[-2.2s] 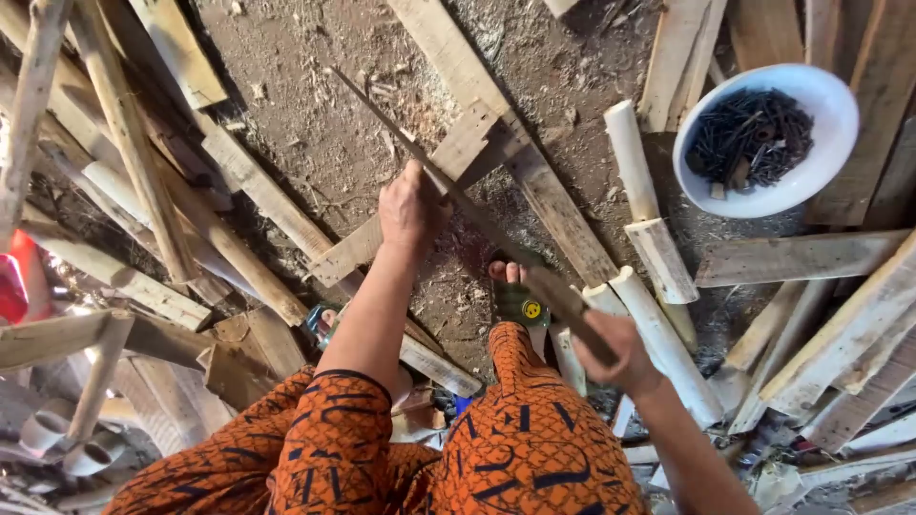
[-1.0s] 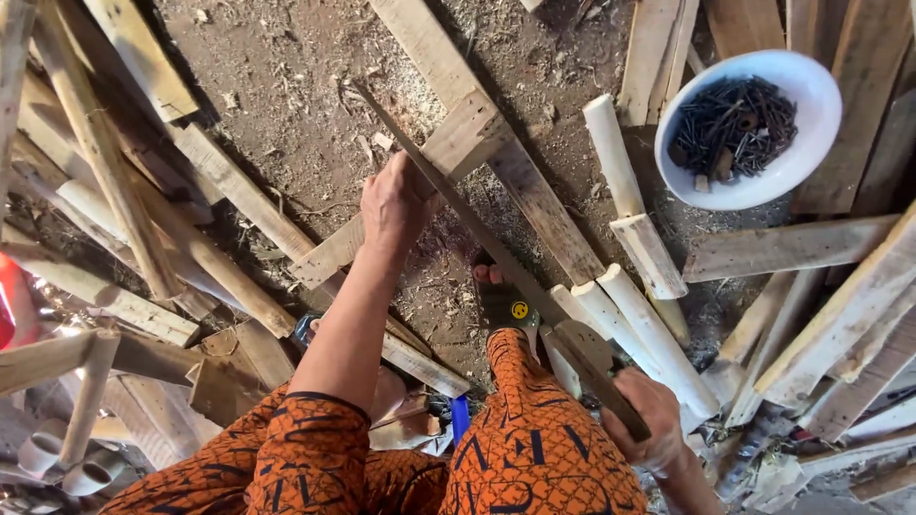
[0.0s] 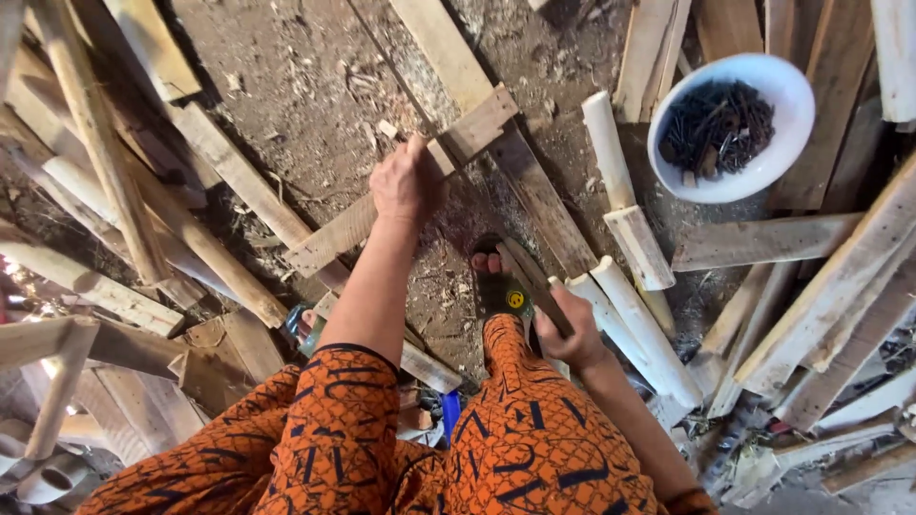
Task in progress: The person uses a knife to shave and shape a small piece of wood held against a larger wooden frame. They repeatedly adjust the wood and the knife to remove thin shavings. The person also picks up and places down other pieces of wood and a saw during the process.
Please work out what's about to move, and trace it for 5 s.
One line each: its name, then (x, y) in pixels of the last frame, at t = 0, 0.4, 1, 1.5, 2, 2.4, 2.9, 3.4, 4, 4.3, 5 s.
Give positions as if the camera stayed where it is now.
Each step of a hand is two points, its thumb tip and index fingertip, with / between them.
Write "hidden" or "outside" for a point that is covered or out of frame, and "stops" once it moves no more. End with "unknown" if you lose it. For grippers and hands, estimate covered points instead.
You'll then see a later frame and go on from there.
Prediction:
hand saw with wooden handle: (479, 203) (505, 249) (494, 221) (505, 256) (509, 262) (513, 256) (502, 244) (476, 206) (491, 232) (464, 181) (503, 255)
small wooden block: (432, 160) (427, 151) (430, 156) (426, 156) (429, 158) (431, 155) (423, 156) (426, 154) (416, 148) (420, 155) (423, 154)
short flat wood piece with nail holes: (479, 123) (471, 113) (476, 116) (468, 118) (475, 119) (474, 120) (468, 119) (472, 114) (461, 106) (464, 108) (466, 117)
right hand: (536, 306)/(543, 321) (567, 365)/(572, 358) (563, 356)/(569, 361) (570, 385)/(571, 379) (567, 355)/(577, 364) (584, 388)/(582, 388) (552, 364)/(568, 357) (519, 304)/(534, 316) (551, 344)/(566, 356) (510, 284)/(528, 300) (567, 387)/(570, 386)

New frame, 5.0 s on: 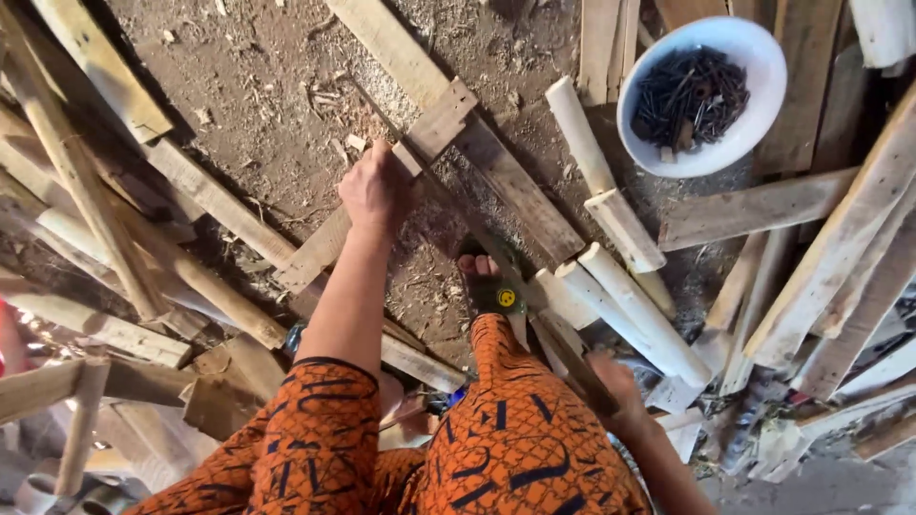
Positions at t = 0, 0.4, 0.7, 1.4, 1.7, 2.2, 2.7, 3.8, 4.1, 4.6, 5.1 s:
hand saw with wooden handle: (494, 255) (489, 248) (489, 242) (494, 242) (500, 252) (495, 251) (501, 259) (490, 243) (497, 239) (462, 214) (504, 230)
short flat wood piece with nail holes: (441, 120) (429, 120) (418, 107) (444, 115) (451, 121) (443, 119) (454, 121) (437, 116) (427, 102) (448, 123) (429, 98)
left hand: (409, 171)/(391, 167) (414, 182)/(389, 161) (419, 174)/(390, 157) (408, 179)/(396, 160) (406, 181)/(396, 164) (413, 184)/(394, 164) (393, 169)/(390, 155) (373, 138)/(385, 172) (371, 139)/(385, 163) (384, 151)/(389, 171) (385, 152)/(376, 148)
right hand: (570, 382)/(573, 381) (570, 380)/(575, 375) (569, 363)/(576, 367) (565, 342)/(578, 343) (571, 366)/(575, 370) (568, 372)/(573, 375) (569, 368)/(573, 376) (568, 352)/(569, 359) (579, 353)/(580, 358) (532, 323)/(534, 317) (592, 338)/(599, 353)

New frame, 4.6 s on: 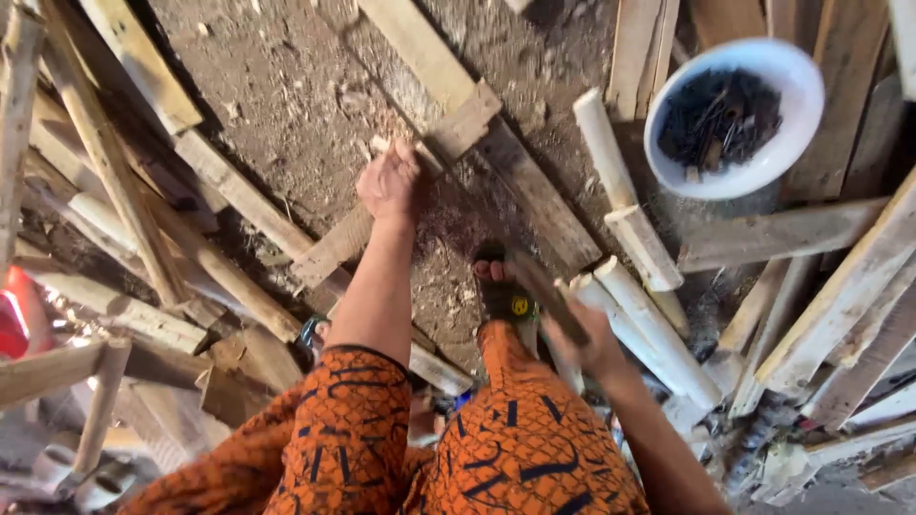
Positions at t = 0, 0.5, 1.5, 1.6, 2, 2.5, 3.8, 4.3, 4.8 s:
hand saw with wooden handle: (475, 215) (518, 232) (526, 165) (556, 123) (464, 67) (501, 69) stops
small wooden block: (422, 160) (412, 147) (326, 225) (301, 252) (253, 420) (371, 422) hidden (413, 192) (431, 179)
short flat wood piece with nail holes: (465, 122) (447, 96) (384, 100) (381, 92) (423, 166) (509, 206) (563, 202) (563, 202) (565, 187)
left hand: (401, 150)/(404, 170) (402, 152)/(394, 146) (326, 247)/(323, 236) (289, 249)/(296, 247) (263, 437)/(230, 394) (365, 446)/(377, 396) (269, 362)/(324, 369) (420, 215)/(422, 189) (431, 192)/(419, 148)
right hand: (541, 328)/(543, 322) (601, 349)/(607, 363) (640, 485)/(642, 468) (612, 362)/(617, 371) outside/(389, 487) (412, 505)/(415, 410) (639, 318)/(613, 292) (540, 244)/(560, 195) (555, 225)/(559, 168)

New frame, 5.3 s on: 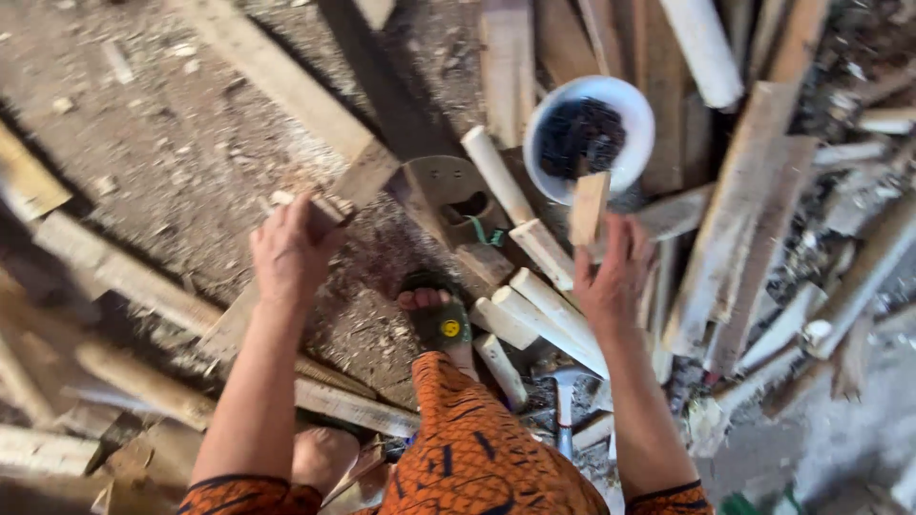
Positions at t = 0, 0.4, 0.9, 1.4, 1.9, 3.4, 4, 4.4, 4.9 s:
hand saw with wooden handle: (401, 122) (401, 122) (401, 122) (401, 122) (431, 185) (366, 252) (398, 279) (400, 269) (375, 266)
small wooden block: (323, 212) (314, 214) (320, 216) (318, 218) (322, 218) (327, 215) (330, 211) (325, 231) (331, 218)
short flat wood piece with nail holes: (588, 209) (540, 162) (541, 162) (703, 201) stops
left hand: (342, 240)/(310, 195) (334, 231)/(299, 192) (339, 236)/(304, 190) (340, 240)/(295, 194) (340, 220)/(296, 193) (303, 206)/(314, 229) (303, 210)/(317, 233) (350, 234)/(302, 201) (359, 234)/(315, 217)
right hand: (578, 250)/(608, 213) (621, 307)/(635, 284) (560, 195)/(556, 161) (570, 250)/(600, 213) (469, 260)/(468, 252) (440, 320)/(455, 330) (469, 362)/(469, 351) (491, 360)/(491, 355) (479, 352)/(482, 355)

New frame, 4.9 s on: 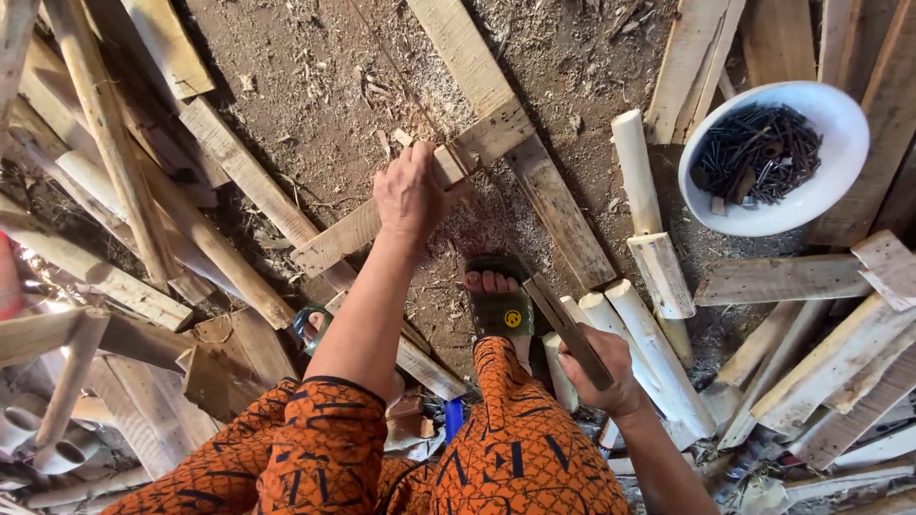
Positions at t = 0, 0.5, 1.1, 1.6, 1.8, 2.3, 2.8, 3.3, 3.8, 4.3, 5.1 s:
hand saw with wooden handle: (494, 236) (513, 242) (511, 260) (496, 244) (494, 244) (521, 267) (494, 243) (471, 206) (480, 199) (502, 255) (518, 268)
left hand: (467, 190)/(430, 160) (449, 198)/(419, 172) (455, 190)/(420, 173) (441, 188)/(421, 167) (441, 189)/(426, 167) (450, 194)/(425, 165) (447, 199)/(422, 158) (425, 149)/(425, 179) (420, 149)/(427, 178) (417, 150)/(425, 177) (418, 145)/(422, 172)
right hand: (558, 352)/(559, 356) (571, 355)/(570, 357) (582, 373)/(584, 372) (576, 364)/(574, 372) (560, 349)/(560, 359) (581, 392)/(582, 400) (548, 348)/(545, 349) (526, 330)/(528, 332) (524, 311)/(523, 316) (563, 381)/(563, 384) (572, 375)/(572, 383)

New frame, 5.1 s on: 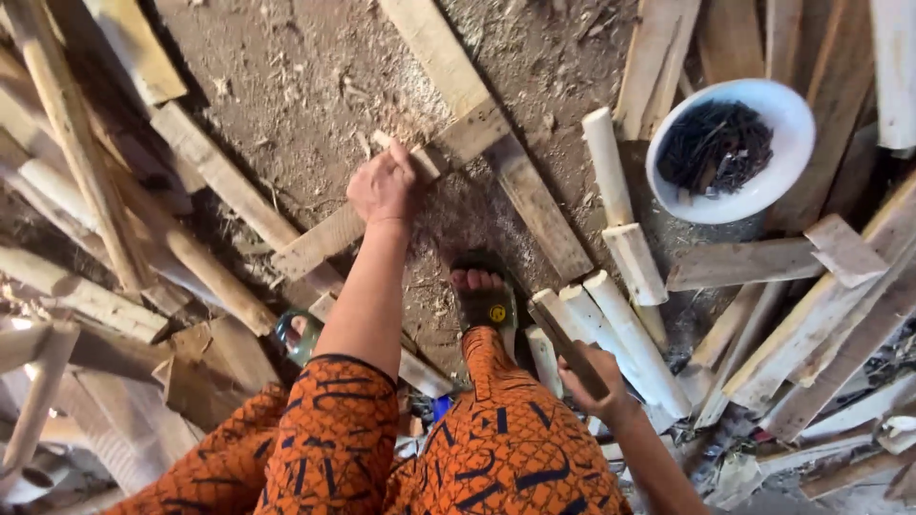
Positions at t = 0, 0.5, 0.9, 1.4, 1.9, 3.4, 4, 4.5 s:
hand saw with wooden handle: (501, 260) (454, 204) (452, 189) (484, 237) (491, 250) (477, 254) (533, 142) (542, 123)
small wooden block: (421, 164) (419, 170) (415, 162) (422, 165) (421, 168) (426, 181) (420, 204) (455, 287)
left hand: (396, 147)/(400, 174) (393, 150)/(402, 178) (389, 148)/(399, 179) (395, 147)/(403, 177) (398, 150)/(405, 177) (404, 157)/(409, 182) (408, 215)/(411, 180) (442, 266)/(461, 260)
right hand: (557, 363)/(558, 371) (512, 313)/(512, 317) (522, 286)/(511, 280) (523, 338)/(534, 347) (544, 360)/(548, 368) (527, 340)/(526, 347) (565, 277)/(589, 246) (475, 274)/(482, 312)

